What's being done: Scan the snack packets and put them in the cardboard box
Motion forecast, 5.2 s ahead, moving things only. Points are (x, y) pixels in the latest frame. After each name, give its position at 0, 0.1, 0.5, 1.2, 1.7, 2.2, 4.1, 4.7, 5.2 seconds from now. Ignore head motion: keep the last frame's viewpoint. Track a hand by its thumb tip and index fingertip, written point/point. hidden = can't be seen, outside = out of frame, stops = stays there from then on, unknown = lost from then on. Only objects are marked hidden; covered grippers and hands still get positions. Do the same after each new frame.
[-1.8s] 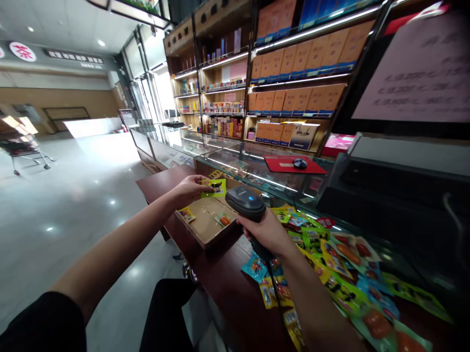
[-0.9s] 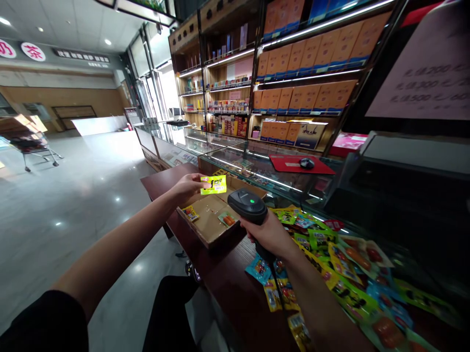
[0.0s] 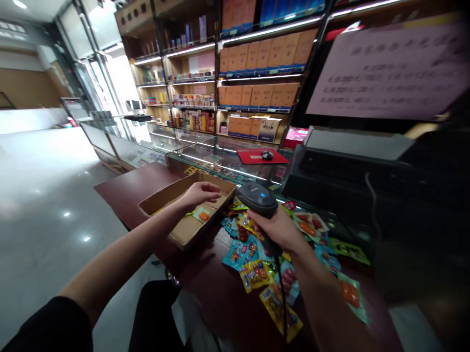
black handheld barcode scanner: (259, 205) (271, 207) (286, 199) (232, 192) (184, 192) (182, 191) (253, 196) (240, 216) (241, 217)
lime green snack packet: hidden (244, 204) (255, 205) (207, 176) (161, 177) (162, 178) (188, 207) stops
left hand: (224, 196)/(220, 192) (236, 201)/(233, 197) (243, 210)/(249, 203) (204, 173)/(202, 173) (148, 173)/(146, 172) (145, 174)/(144, 172) unknown
right hand: (245, 211)/(252, 217) (257, 211)/(263, 216) (273, 202)/(278, 207) (220, 198)/(227, 205) (171, 201)/(181, 203) (170, 200)/(179, 203) (241, 201)/(248, 210) (231, 227)/(239, 230) (232, 226)/(239, 231)

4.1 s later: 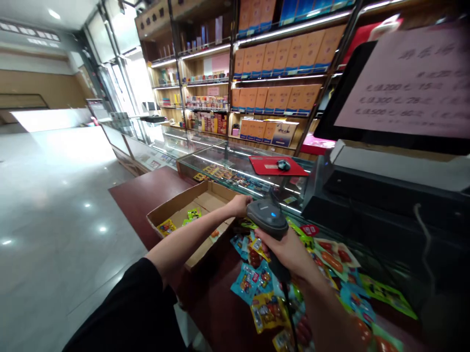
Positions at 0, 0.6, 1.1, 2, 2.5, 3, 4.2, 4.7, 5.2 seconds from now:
black handheld barcode scanner: (269, 224) (254, 250) (255, 250) (273, 240) (305, 230) (303, 229) (207, 232) (231, 252) outside
lime green snack packet: hidden (202, 204) (203, 208) (196, 243) stops
light blue snack packet: hidden hidden hidden hidden hidden hidden (188, 193) (191, 198) (204, 223)
right hand: (255, 229)/(262, 239) (243, 263)/(252, 266) (244, 262)/(252, 267) (257, 250)/(265, 257) (289, 236)/(297, 247) (288, 234)/(293, 243) (192, 242)/(204, 247) (218, 260)/(226, 261) outside/(329, 345)

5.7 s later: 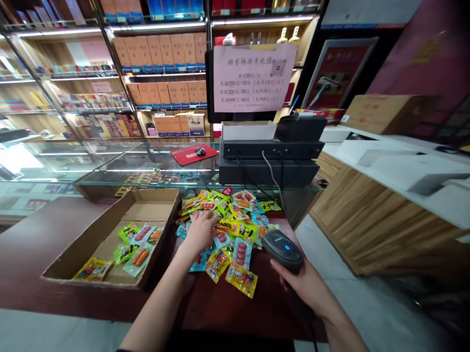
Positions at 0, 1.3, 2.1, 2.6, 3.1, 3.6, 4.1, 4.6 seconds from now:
black handheld barcode scanner: (284, 256) (243, 240) (250, 238) (233, 215) (220, 204) (213, 207) (228, 208) (258, 217)
long yellow snack packet: (234, 228) (189, 212) (208, 228) (205, 209) (207, 198) (166, 208) (130, 226) (136, 223)
left hand: (217, 229)/(222, 218) (192, 201)/(200, 198) (205, 234)/(206, 230) (211, 218)/(211, 218) (215, 212)/(211, 213) (165, 215)/(169, 211) (166, 220)/(163, 211) (220, 219)/(209, 212)
right hand: (271, 260)/(277, 267) (231, 250)/(229, 238) (236, 246)/(244, 253) (220, 222)/(225, 231) (206, 207)/(212, 218) (198, 213)/(205, 218) (213, 213)/(220, 216) (245, 220)/(251, 227)

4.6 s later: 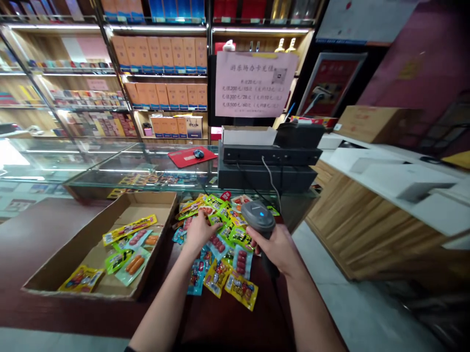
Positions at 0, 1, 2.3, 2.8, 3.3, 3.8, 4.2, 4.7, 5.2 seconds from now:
black handheld barcode scanner: (259, 224) (221, 225) (182, 230) (235, 217) (272, 213) (253, 202) (237, 207) stops
lime green snack packet: hidden (206, 196) (119, 214) (105, 249) stops
small yellow snack packet: hidden hidden hidden hidden hidden (214, 201) (206, 194) (209, 193) (162, 199)
left hand: (219, 225)/(208, 216) (199, 205)/(195, 203) (108, 224)/(108, 220) (194, 211)/(191, 207) (239, 219)/(234, 205) (218, 204)/(212, 199) (212, 193)/(203, 190) (212, 193)/(204, 189) (164, 199)/(155, 197)
right hand: (246, 227)/(251, 234) (208, 235)/(212, 237) (167, 241)/(178, 243) (222, 223)/(227, 226) (260, 218)/(263, 222) (244, 208)/(246, 207) (232, 215)/(231, 211) stops

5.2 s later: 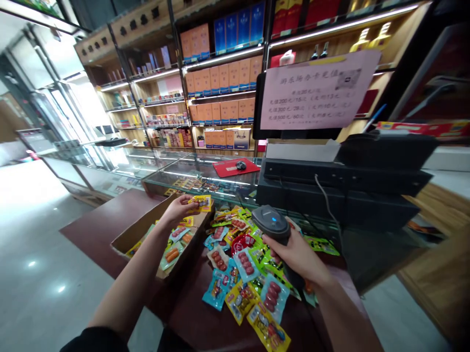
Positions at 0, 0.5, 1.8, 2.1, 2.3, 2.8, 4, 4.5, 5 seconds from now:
black handheld barcode scanner: (272, 230) (277, 228) (299, 226) (288, 229) (282, 230) (260, 238) (258, 239) (277, 231) (289, 230)
small yellow snack packet: (201, 203) (188, 227) stops
lime green snack packet: hidden hidden hidden (262, 227) (255, 224) (230, 212) (182, 197) (186, 205) (190, 213)
left hand: (200, 204)/(194, 201) (185, 206)/(181, 204) unknown
right hand: (261, 236)/(265, 231) (265, 234)/(271, 234) (288, 234)/(288, 232) (279, 237)/(278, 230) (273, 239)/(272, 229) (253, 248)/(252, 239) (249, 248)/(252, 243) (266, 238)/(269, 233) (279, 237)/(278, 229)

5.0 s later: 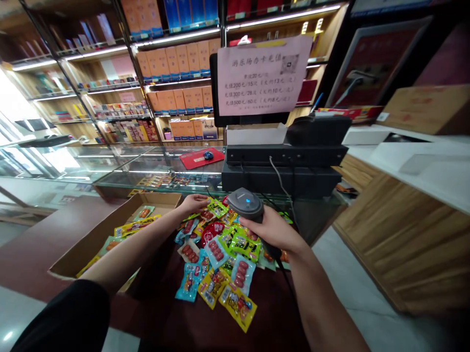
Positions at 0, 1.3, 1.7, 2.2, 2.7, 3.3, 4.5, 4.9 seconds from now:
black handheld barcode scanner: (248, 210) (214, 230) (208, 234) (208, 233) (210, 233) (249, 210) (249, 210) (218, 227)
lime green snack packet: (217, 208) (189, 206) (180, 211) (178, 211) (119, 208) hidden hidden hidden
small yellow snack packet: hidden hidden hidden hidden hidden (202, 205) (221, 209) (189, 209)
left hand: (213, 202)/(209, 200) (186, 206)/(181, 203) (177, 210)/(172, 207) (174, 210)/(169, 207) (116, 207)/(114, 206) (182, 202)/(180, 200) (216, 212)/(216, 209) (186, 209)/(182, 205)
right hand: (238, 219)/(239, 211) (208, 242)/(207, 234) (201, 247)/(198, 233) (201, 247)/(198, 230) (202, 244)/(204, 244) (237, 218)/(243, 219) (240, 219)/(239, 212) (210, 239)/(211, 231)

